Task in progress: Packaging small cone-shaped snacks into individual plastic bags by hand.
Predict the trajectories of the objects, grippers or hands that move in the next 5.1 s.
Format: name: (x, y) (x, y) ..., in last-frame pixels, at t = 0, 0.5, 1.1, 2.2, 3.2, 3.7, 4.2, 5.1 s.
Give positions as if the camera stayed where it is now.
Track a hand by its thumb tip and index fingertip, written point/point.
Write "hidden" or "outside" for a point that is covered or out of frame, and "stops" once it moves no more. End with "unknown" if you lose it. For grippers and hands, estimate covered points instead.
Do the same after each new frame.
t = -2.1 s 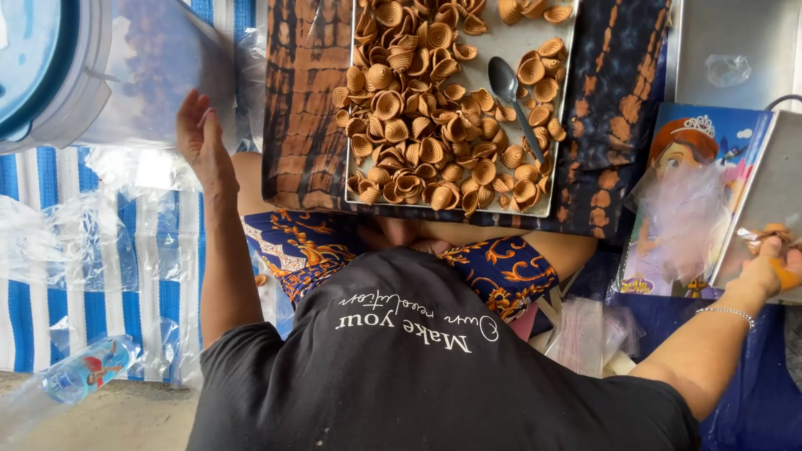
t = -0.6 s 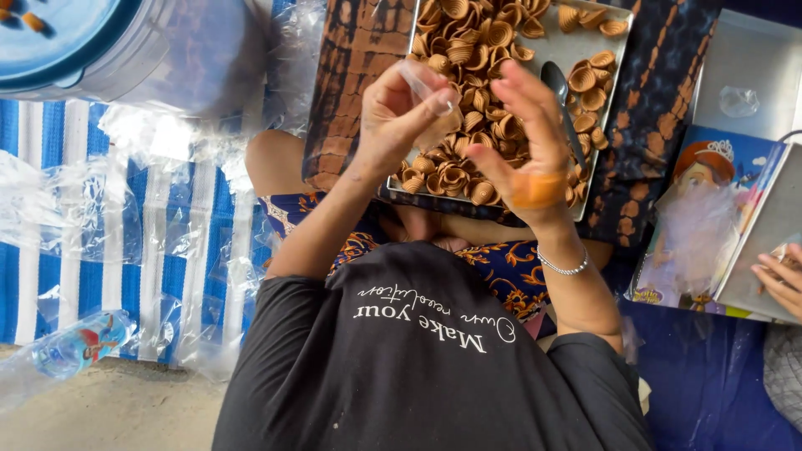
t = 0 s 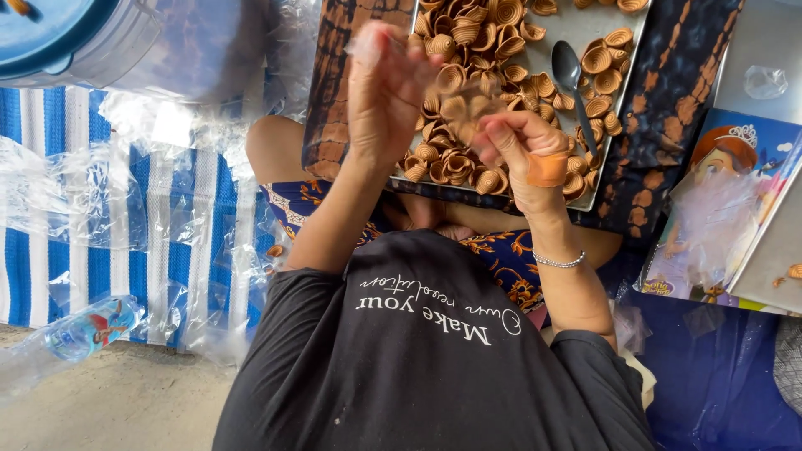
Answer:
small clear plastic bag: (461, 103) (508, 91) (476, 115) (502, 111) (504, 100) (499, 114) (481, 116) (465, 98)
left hand: (373, 39)/(378, 31) (283, 83)/(248, 35) (445, 117)/(460, 84) (496, 118)/(510, 121) (481, 118)/(497, 108) (503, 137)/(515, 131) (482, 120)/(505, 94) (510, 130)/(529, 100)
right hand: (494, 124)/(489, 121) (526, 118)/(523, 105) (495, 135)/(502, 119) (515, 114)/(511, 110) (516, 130)/(518, 133) (511, 123)/(508, 116) (501, 120)/(505, 119) (543, 118)/(479, 100)

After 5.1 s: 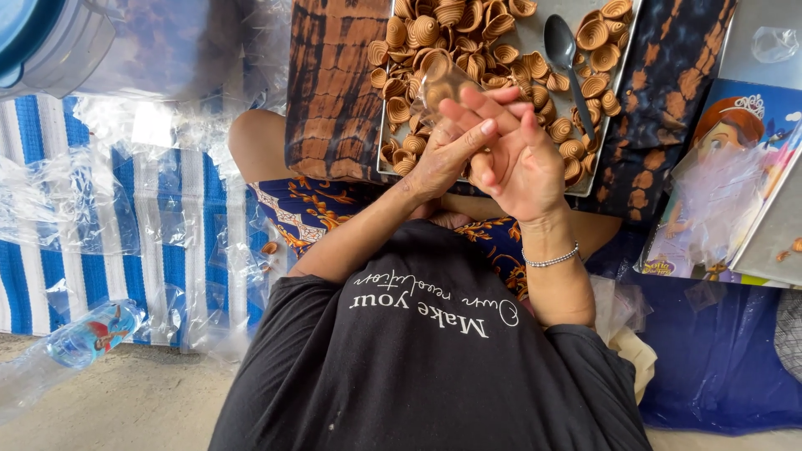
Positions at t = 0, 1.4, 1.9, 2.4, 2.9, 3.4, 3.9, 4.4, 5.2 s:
black plastic spoon: (568, 65) (568, 65) (569, 62) (571, 99) (535, 96) (581, 90) (518, 96) (523, 64) (595, 70)
small clear plastic bag: (449, 90) (454, 103) (387, 76) (370, 75) (401, 79) (435, 72) (461, 76) (493, 70) (427, 61)
spoonful of brown cone snacks: hidden hidden hidden hidden (504, 80) (553, 75) (488, 91) (492, 75) (421, 66)
left hand: (497, 123)/(516, 89) (426, 59)/(459, 39) (341, 36)/(379, 12) (323, 38)/(357, 15) (360, 37)/(391, 16) (397, 26)/(425, 14) (427, 37)/(450, 9) (460, 47)/(493, 25) (385, 46)/(408, 29)
right hand: (532, 110)/(464, 91) (531, 165)/(479, 121) (571, 79)/(581, 80) (588, 108)/(584, 97) (552, 107)/(546, 95) (605, 107)/(599, 92) (542, 108)/(534, 98) (557, 69)/(542, 67) (612, 87)/(610, 75)

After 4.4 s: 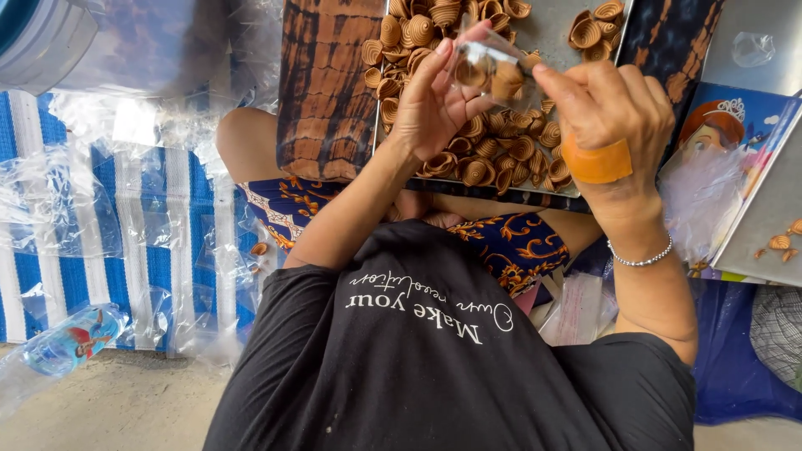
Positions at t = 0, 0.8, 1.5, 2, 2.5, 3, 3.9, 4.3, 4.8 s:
black plastic spoon: (520, 65) (590, 72) (570, 94) (593, 92) (563, 79) (553, 88) (532, 70) stops
small clear plastic bag: (489, 70) (423, 60) (440, 77) (457, 83) (465, 89) (473, 87) (483, 93) (487, 98) (486, 106)
spoonful of brown cone snacks: (489, 75) (416, 65) (433, 89) (449, 94) (455, 97) (458, 96) (490, 96) (498, 104) (494, 112)
left hand: (456, 47)/(488, 25) (380, 45)/(403, 27) (412, 65)/(430, 40) (429, 70)/(448, 46) (438, 71)/(464, 50) (447, 77)/(465, 48) (475, 111)/(475, 47) (475, 118)/(475, 51) (480, 121)/(484, 64)
right hand: (553, 71)/(539, 68) (603, 88)/(601, 77) (587, 105)/(581, 93) (615, 103)/(607, 91) (591, 92)/(587, 85) (585, 98)/(581, 83) (518, 109)/(531, 103) (524, 114)/(531, 105) (514, 109)/(525, 96)

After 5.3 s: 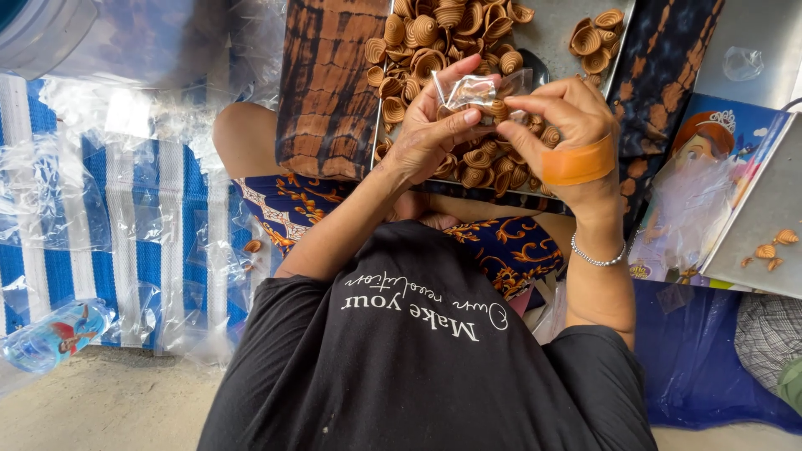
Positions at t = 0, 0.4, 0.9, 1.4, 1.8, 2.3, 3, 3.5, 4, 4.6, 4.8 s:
small clear plastic bag: (479, 98) (482, 100) (468, 107) (437, 68) (468, 95) (459, 100) (479, 117) (666, 190) (769, 230) (756, 226) (753, 229)
spoonful of brown cone snacks: (486, 108) (484, 105) (473, 113) (434, 79) (466, 98) (460, 103) (477, 115) hidden hidden (751, 227) (749, 228)
left hand: (478, 117)/(478, 60) (485, 125)/(487, 62) (471, 118)/(484, 71) (416, 86)/(427, 34) (464, 116)/(464, 49) (469, 119)/(473, 63) (477, 118)/(494, 70) (451, 104)/(471, 63) (226, 61)/(231, 20) (272, 84)/(245, 50) (278, 96)/(280, 87)
right hand: (501, 118)/(512, 99) (508, 107)/(519, 101) (500, 108)/(497, 99) (524, 96)/(528, 91) (539, 73)/(544, 77) (493, 94)/(485, 82) (508, 131)/(508, 124) unknown

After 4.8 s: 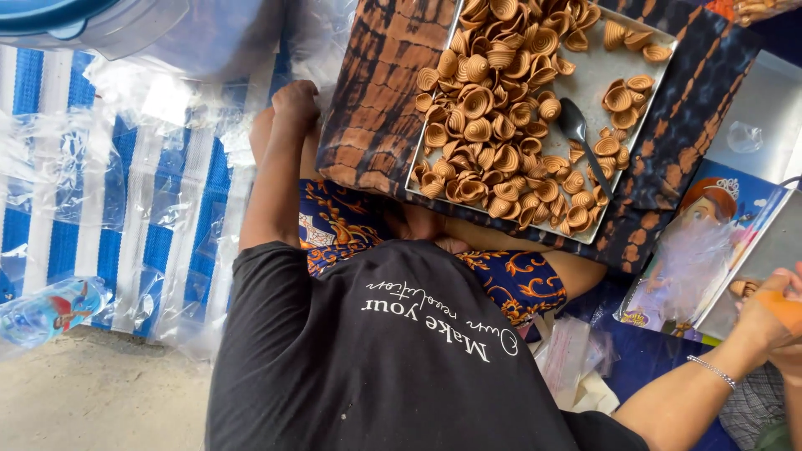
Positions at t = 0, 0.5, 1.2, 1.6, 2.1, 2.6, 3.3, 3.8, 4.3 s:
small clear plastic bag: hidden hidden hidden (333, 72) (472, 188) (482, 182) (491, 188) (485, 173) (459, 152)
left hand: (312, 102)/(315, 94) (272, 29)/(279, 24) (284, 62)/(293, 48) (328, 62)/(311, 29) (474, 177)/(465, 130) (468, 169)/(458, 125) (491, 194)/(498, 159) (474, 176)/(492, 119) (429, 104)/(466, 88)
right hand: (783, 274)/(788, 263) (754, 177)/(753, 173) (689, 223)/(689, 214) (573, 192)/(570, 186) (501, 237)/(524, 198) (520, 213)/(524, 212) (502, 227)/(493, 190) (537, 222)/(488, 161) (578, 195)/(572, 168)

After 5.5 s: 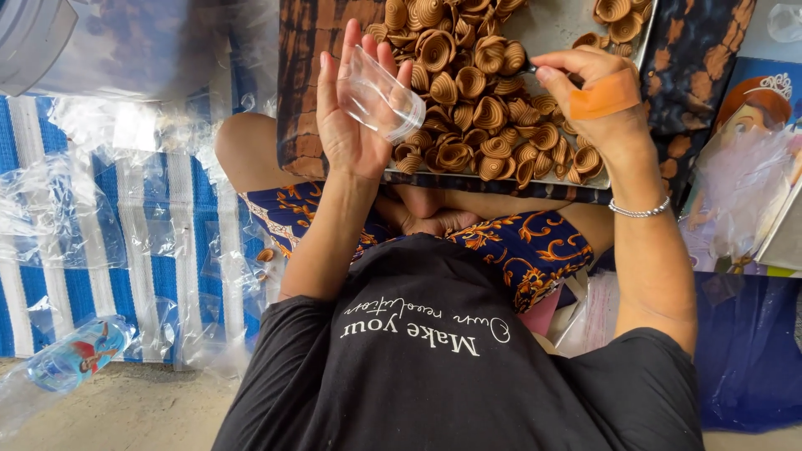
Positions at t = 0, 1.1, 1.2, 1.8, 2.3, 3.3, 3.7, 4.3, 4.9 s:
black plastic spoon: (526, 66) (512, 72) (538, 68) (581, 76) (541, 78) (514, 100) (536, 89) (548, 83) (548, 83)
small clear plastic bag: (380, 94) (442, 63) (441, 71) (435, 67) (417, 77) (454, 93) (491, 96) (486, 80) (518, 103)
spoonful of brown cone snacks: (499, 56) (474, 66) (474, 78) (422, 75) (407, 80) (454, 95) (494, 96) (492, 79) (510, 106)
left hand: (323, 56)/(354, 22) (388, 46)/(416, 25) (385, 44)/(418, 20) (377, 44)/(408, 8) (375, 49)/(391, 18) (437, 72)/(440, 34) (470, 95)/(486, 52) (467, 91)/(475, 37) (517, 137)/(531, 73)
right hand: (541, 70)/(534, 61) (542, 76)/(527, 66) (563, 81)/(555, 66) (600, 89)/(593, 72) (559, 82)/(552, 74) (542, 105)/(530, 93) (575, 75)/(559, 84) (608, 71)/(604, 59) (537, 98)/(546, 89)

